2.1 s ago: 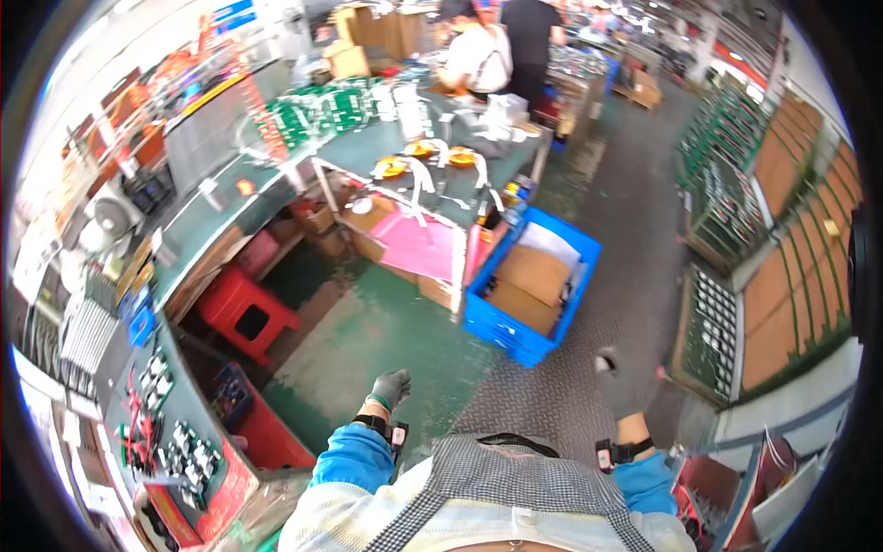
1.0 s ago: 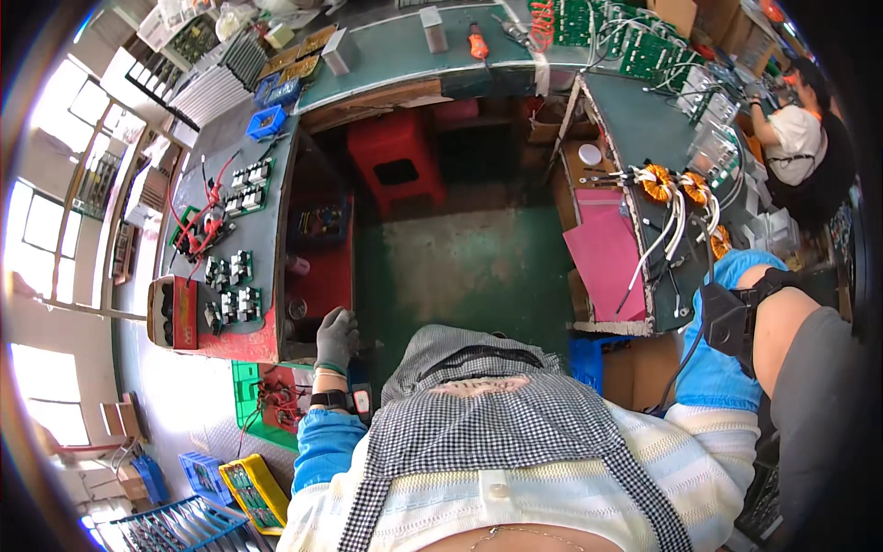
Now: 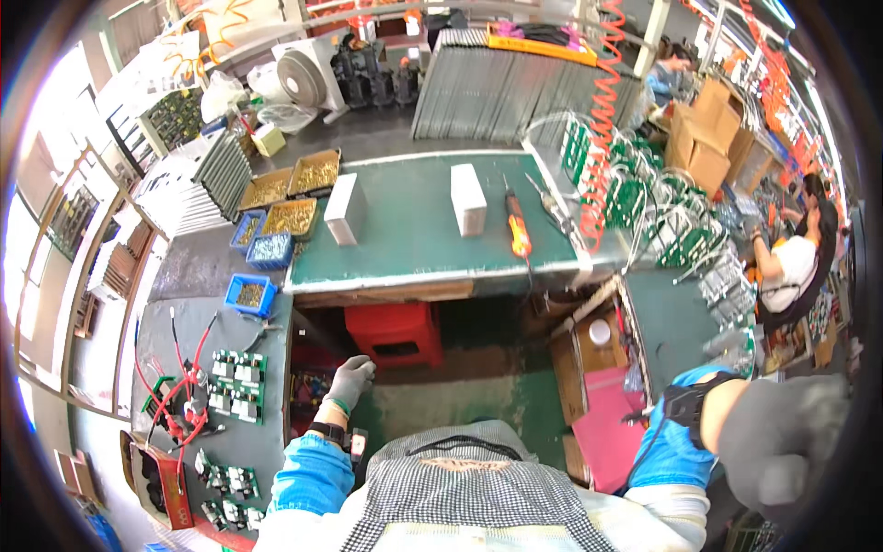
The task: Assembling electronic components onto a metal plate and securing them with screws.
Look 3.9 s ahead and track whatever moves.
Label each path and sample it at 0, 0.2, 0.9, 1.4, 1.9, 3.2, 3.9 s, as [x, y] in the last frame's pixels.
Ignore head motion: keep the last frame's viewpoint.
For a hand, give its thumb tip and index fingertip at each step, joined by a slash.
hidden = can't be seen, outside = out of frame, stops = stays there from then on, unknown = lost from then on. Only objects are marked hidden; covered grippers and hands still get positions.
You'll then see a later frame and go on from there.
rectangular metal plate: hidden hidden hidden [428, 85] [410, 70] [423, 205] [442, 216]
left hand: [371, 363]/[368, 357] [364, 310]/[365, 302] [396, 139]/[390, 138] [425, 106]/[418, 101] [401, 93]/[398, 90] [341, 278]/[335, 271] [341, 278]/[341, 277]

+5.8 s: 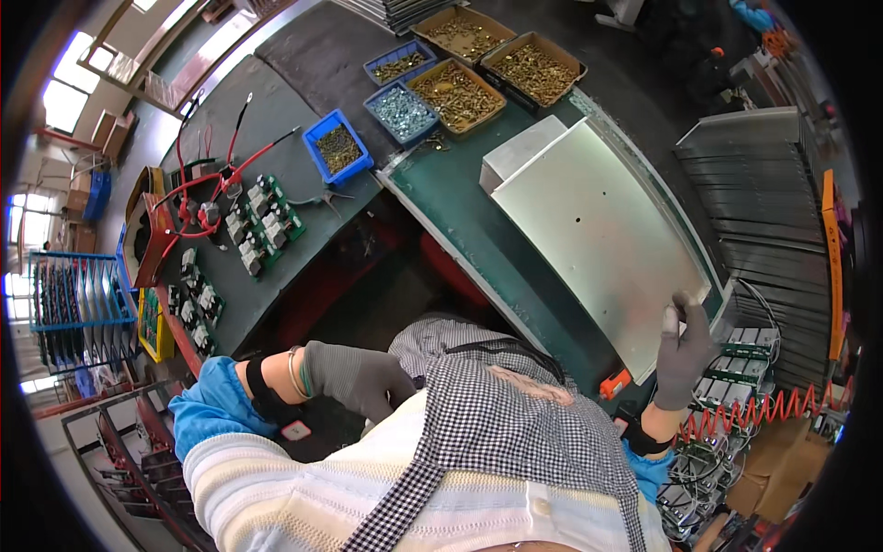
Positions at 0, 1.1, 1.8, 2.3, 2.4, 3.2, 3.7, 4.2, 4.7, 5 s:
black component with red cables: [229, 181] [229, 181] [229, 181] [229, 181] [229, 181] [240, 165] [163, 203] [365, 330] [478, 477] [438, 433]
left hand: [400, 432]/[412, 419] [405, 396]/[404, 380] [407, 247]/[408, 237] [263, 198]/[259, 191] [230, 196]/[226, 193] [257, 163]/[240, 146] [226, 189]/[155, 182] [359, 346]/[346, 372] [450, 464]/[483, 488] [417, 428]/[456, 446]
right hand: [671, 309]/[680, 295] [654, 316]/[662, 304] [538, 347]/[535, 331] [451, 315]/[452, 295] [445, 314]/[448, 296] [411, 300]/[419, 281] [287, 218]/[281, 183] [394, 352]/[388, 319] [615, 488]/[596, 486] [539, 402]/[527, 400]

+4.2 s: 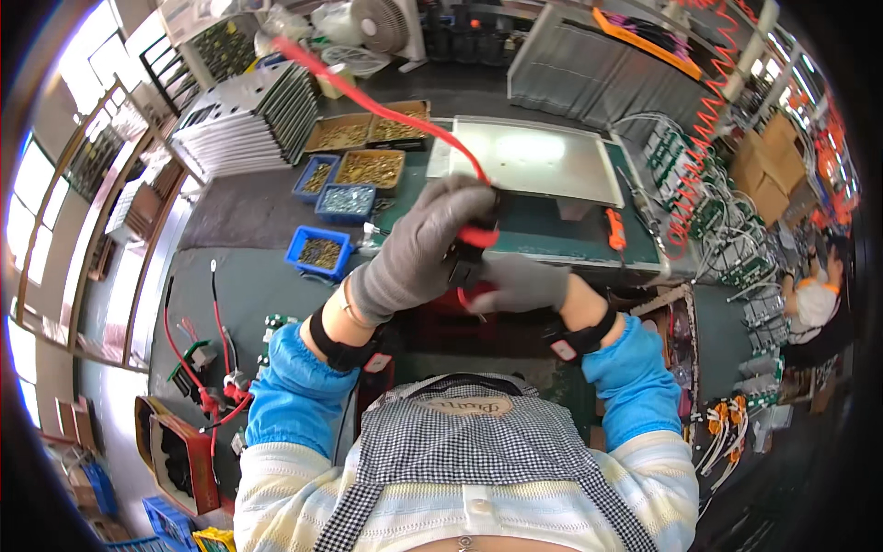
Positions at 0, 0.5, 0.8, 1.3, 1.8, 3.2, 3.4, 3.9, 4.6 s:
black component with red cables: [472, 235] [602, 310] [556, 342] [486, 283] [532, 239] [509, 125] stops
orange electric screwdriver: [615, 228] [615, 228] [615, 228] [615, 228] [615, 228] [615, 228] [648, 217] [667, 150] [634, 65]
left hand: [474, 262]/[495, 201] [595, 343]/[627, 312] [550, 362]/[583, 336] [487, 298]/[492, 259] [525, 230]/[522, 220] [404, 224]/[393, 216] [369, 170]/[359, 162] [412, 147]/[407, 149] [415, 120]/[424, 120]
right hand: [486, 308]/[464, 284] [682, 249]/[673, 259] [592, 284]/[584, 292] [522, 277]/[512, 280] [542, 279]/[542, 286] [609, 229]/[597, 219] [644, 214]/[646, 202] [661, 172]/[676, 147] [670, 99]/[663, 86]

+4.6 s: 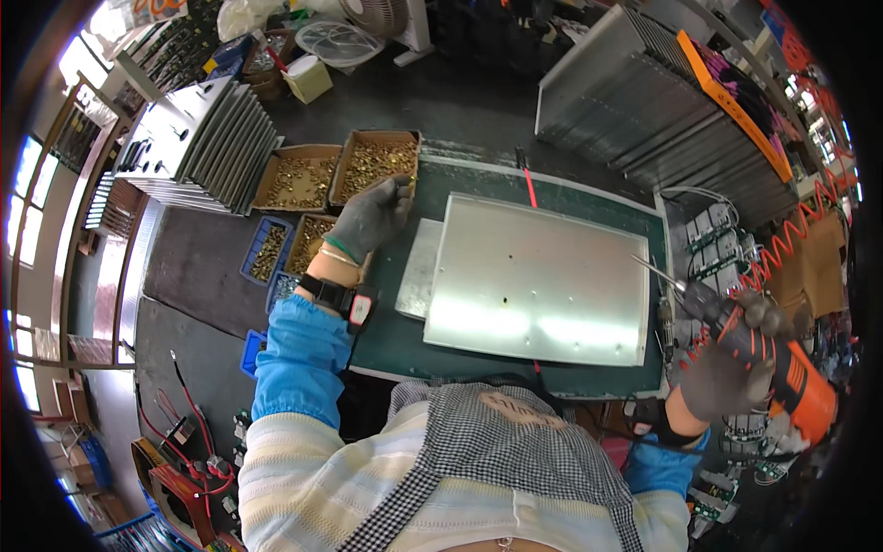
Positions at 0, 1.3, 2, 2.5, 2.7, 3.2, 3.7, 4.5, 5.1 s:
black component with red cables: [530, 188] [530, 188] [530, 188] [530, 188] [530, 188] [526, 185] [503, 179] [482, 390] outside
orange electric screwdriver: [766, 356] [744, 330] [720, 286] [702, 257] [698, 256] [690, 264] [688, 269] [692, 332] [591, 298]
small brass screw: hidden [576, 298] [591, 293] [601, 290] [590, 288] [583, 289] [581, 288] hidden hidden
left hand: [394, 183]/[408, 181] [552, 278]/[546, 297] [517, 294]/[524, 284] [460, 375]/[465, 360] [496, 332]/[494, 313] [515, 315]/[512, 298] [508, 320]/[508, 303] [459, 402]/[485, 374] outside/[336, 537]
right hand: [768, 368]/[773, 306] [715, 302]/[723, 255] [687, 299]/[693, 295] [642, 253]/[656, 237] [644, 254]/[674, 207] [644, 268]/[672, 214] [648, 269]/[679, 216] [645, 304]/[660, 273] [602, 274]/[578, 263]

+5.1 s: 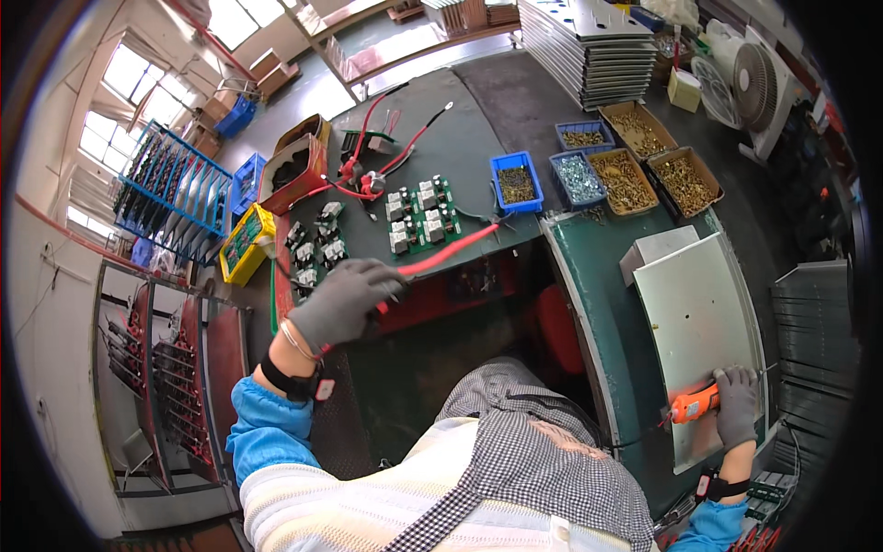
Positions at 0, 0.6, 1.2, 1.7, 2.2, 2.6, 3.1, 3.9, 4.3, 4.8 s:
black component with red cables: [384, 290] [353, 151] hidden hidden hidden hidden hidden hidden hidden hidden
copper coil with white leads: outside outside outside outside outside outside [471, 536] [467, 332] [507, 311] [618, 346]
left hand: [373, 315]/[403, 288] [317, 172]/[331, 160] [419, 127]/[425, 115] [571, 422]/[585, 427] outside outside [407, 544]/outside [437, 342]/[479, 356] [482, 326]/[524, 322] [611, 361]/[643, 339]
right hand: [718, 404]/[720, 373] [712, 460]/[725, 441] [566, 542]/[585, 546] outside outside outside outside [563, 379]/[556, 374] [598, 337]/[587, 340] [677, 462]/[660, 440]

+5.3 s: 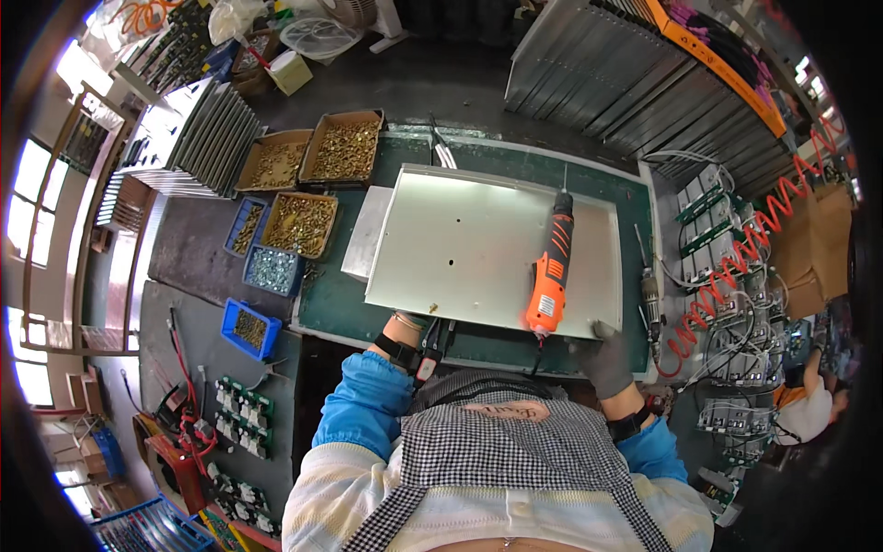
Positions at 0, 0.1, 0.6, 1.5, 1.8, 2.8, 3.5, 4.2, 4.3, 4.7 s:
right hand: [592, 322]/[579, 312] [607, 326]/[591, 318] [606, 334]/[594, 328] [610, 330]/[601, 324] [612, 331]/[600, 327] [613, 327]/[601, 329] [610, 331]/[599, 332] [612, 329]/[599, 330] [616, 342]/[610, 335] [643, 277]/[639, 235]

